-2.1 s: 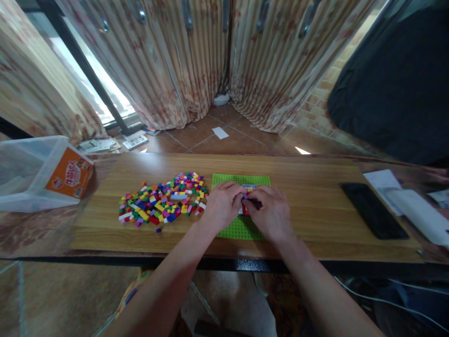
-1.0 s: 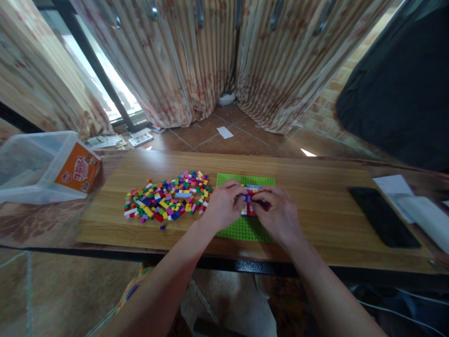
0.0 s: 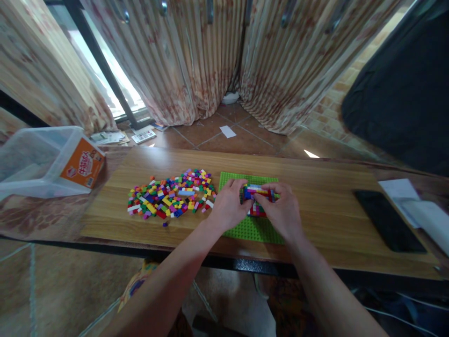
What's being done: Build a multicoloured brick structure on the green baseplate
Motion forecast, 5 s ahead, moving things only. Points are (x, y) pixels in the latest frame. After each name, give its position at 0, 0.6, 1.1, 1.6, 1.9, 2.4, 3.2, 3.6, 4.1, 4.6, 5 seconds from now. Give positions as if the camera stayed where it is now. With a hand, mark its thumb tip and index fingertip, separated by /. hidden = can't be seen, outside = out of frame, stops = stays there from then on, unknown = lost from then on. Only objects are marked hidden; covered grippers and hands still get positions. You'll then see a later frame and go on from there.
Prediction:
small white brick: hidden hidden hidden hidden hidden hidden hidden hidden hidden (229, 192) (252, 192)
left hand: (250, 200)/(248, 185) (250, 200)/(248, 185) (250, 201)/(249, 186) (252, 202)/(250, 187) (226, 191)/(231, 184) (208, 195)/(210, 196) (203, 189)/(208, 192) (199, 201)/(200, 204) (205, 199)/(203, 203) (227, 194)/(226, 198) (251, 194)/(252, 195)
right hand: (258, 193)/(261, 189) (257, 193)/(259, 188) (255, 196)/(259, 188) (256, 196)/(259, 189) (254, 197)/(259, 189) (257, 193)/(259, 190) (264, 189)/(263, 188) (264, 190)/(263, 189) (264, 190)/(261, 189) (267, 188)/(264, 187) (257, 193)/(253, 190)

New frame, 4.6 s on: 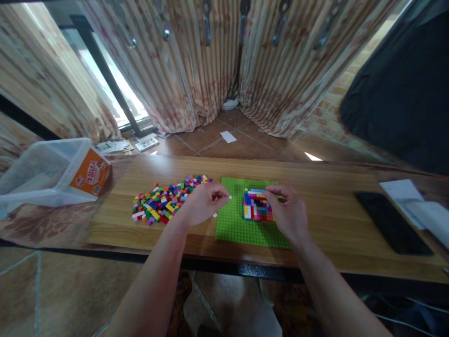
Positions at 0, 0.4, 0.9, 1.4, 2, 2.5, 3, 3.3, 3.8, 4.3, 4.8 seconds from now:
small white brick: (230, 197) (253, 196) (257, 195) (255, 202) (255, 203) (256, 204) (256, 204) (255, 205) hidden hidden hidden
left hand: (228, 199)/(228, 203) (251, 198)/(253, 199) (243, 197)/(246, 198) (240, 196)/(244, 199) (241, 199)/(246, 202) (241, 200)/(246, 204) (241, 201)/(246, 205) (242, 202)/(246, 206) (201, 189)/(210, 188) (215, 193)/(218, 199) (241, 204)/(245, 207)
right hand: (267, 192)/(265, 190) (257, 197)/(253, 194) (259, 197)/(257, 197) (258, 203)/(255, 202) (258, 203)/(256, 202) (258, 204)/(257, 204) (257, 203)/(259, 203) (257, 203)/(259, 201) (257, 203)/(257, 198) (259, 201)/(258, 198) (260, 199)/(258, 197)

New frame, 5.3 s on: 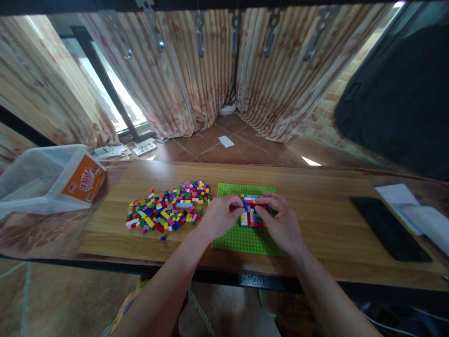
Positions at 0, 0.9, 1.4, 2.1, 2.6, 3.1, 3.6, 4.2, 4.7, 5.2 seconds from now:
long light blue brick: (184, 205) (184, 205) (184, 205) (184, 205) (184, 205) hidden hidden (241, 216) (243, 216) (238, 215)
left hand: (242, 210)/(244, 212) (244, 207)/(241, 209) (245, 208)/(242, 210) (247, 209)/(246, 208) (180, 205)/(186, 204) (189, 208)/(188, 206) (193, 203)/(189, 201) (246, 215)/(238, 222) (247, 200)/(240, 215) (242, 195)/(236, 210)
right hand: (257, 206)/(255, 203) (261, 202)/(260, 197) (256, 204)/(262, 194) (255, 207)/(261, 197) (255, 207)/(260, 198) (255, 206)/(260, 198) (259, 203)/(261, 195) (241, 207)/(239, 207) (245, 205)/(245, 211) (246, 209)/(245, 209)

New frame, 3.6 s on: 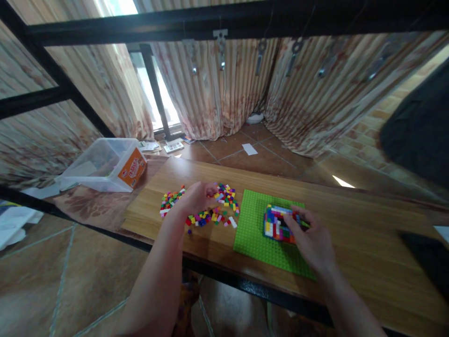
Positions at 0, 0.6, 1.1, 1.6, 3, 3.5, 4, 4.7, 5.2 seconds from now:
long light blue brick: hidden (270, 224) (273, 224) (269, 222) (282, 223) (283, 225) stops
left hand: (221, 203)/(217, 200) (275, 224)/(265, 229) (278, 209)/(269, 223) (274, 204)/(265, 218) (219, 190)/(210, 194) (256, 209)/(255, 205) (276, 219)/(271, 207) stops
right hand: (287, 215)/(290, 208) (271, 215)/(267, 215) (277, 214)/(274, 220) (277, 218)/(275, 218) (290, 224)/(288, 223) (293, 227)/(292, 228) (292, 227)/(294, 229) (295, 226)/(297, 225) (294, 225)/(295, 225)

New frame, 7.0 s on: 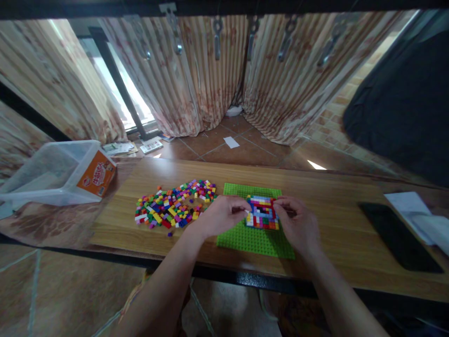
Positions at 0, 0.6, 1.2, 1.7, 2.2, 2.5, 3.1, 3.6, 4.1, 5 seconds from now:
left hand: (246, 214)/(252, 218) (249, 214)/(251, 212) (253, 217)/(249, 214) (252, 215)/(250, 212) (250, 215)/(251, 212) (251, 215)/(250, 213) (251, 213)/(250, 213) (251, 214)/(250, 214) (251, 213)/(250, 214) (191, 200)/(190, 200)
right hand: (275, 204)/(273, 207) (275, 205)/(272, 208) (274, 205)/(271, 208) (275, 206)/(271, 209) (275, 207)/(271, 209) (274, 207)/(270, 209) (273, 207)/(270, 207) (272, 207)/(269, 207) (272, 207)/(268, 207) (267, 208)/(266, 199)

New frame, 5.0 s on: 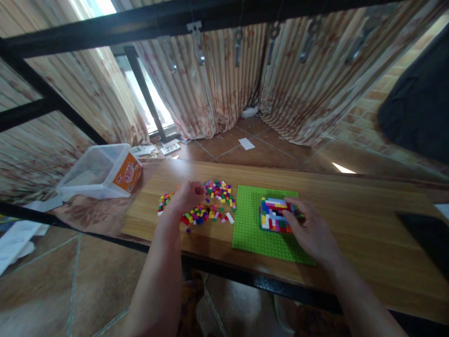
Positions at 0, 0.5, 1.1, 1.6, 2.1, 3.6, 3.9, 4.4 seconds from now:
small pink brick: hidden hidden hidden hidden hidden hidden (232, 191) (264, 215)
left hand: (208, 199)/(207, 198) (206, 200)/(207, 204) (263, 218)/(260, 221) (263, 219)/(259, 218) (264, 219)/(258, 217) (211, 196)/(215, 193) (233, 194)/(235, 194) (263, 216)/(267, 220)

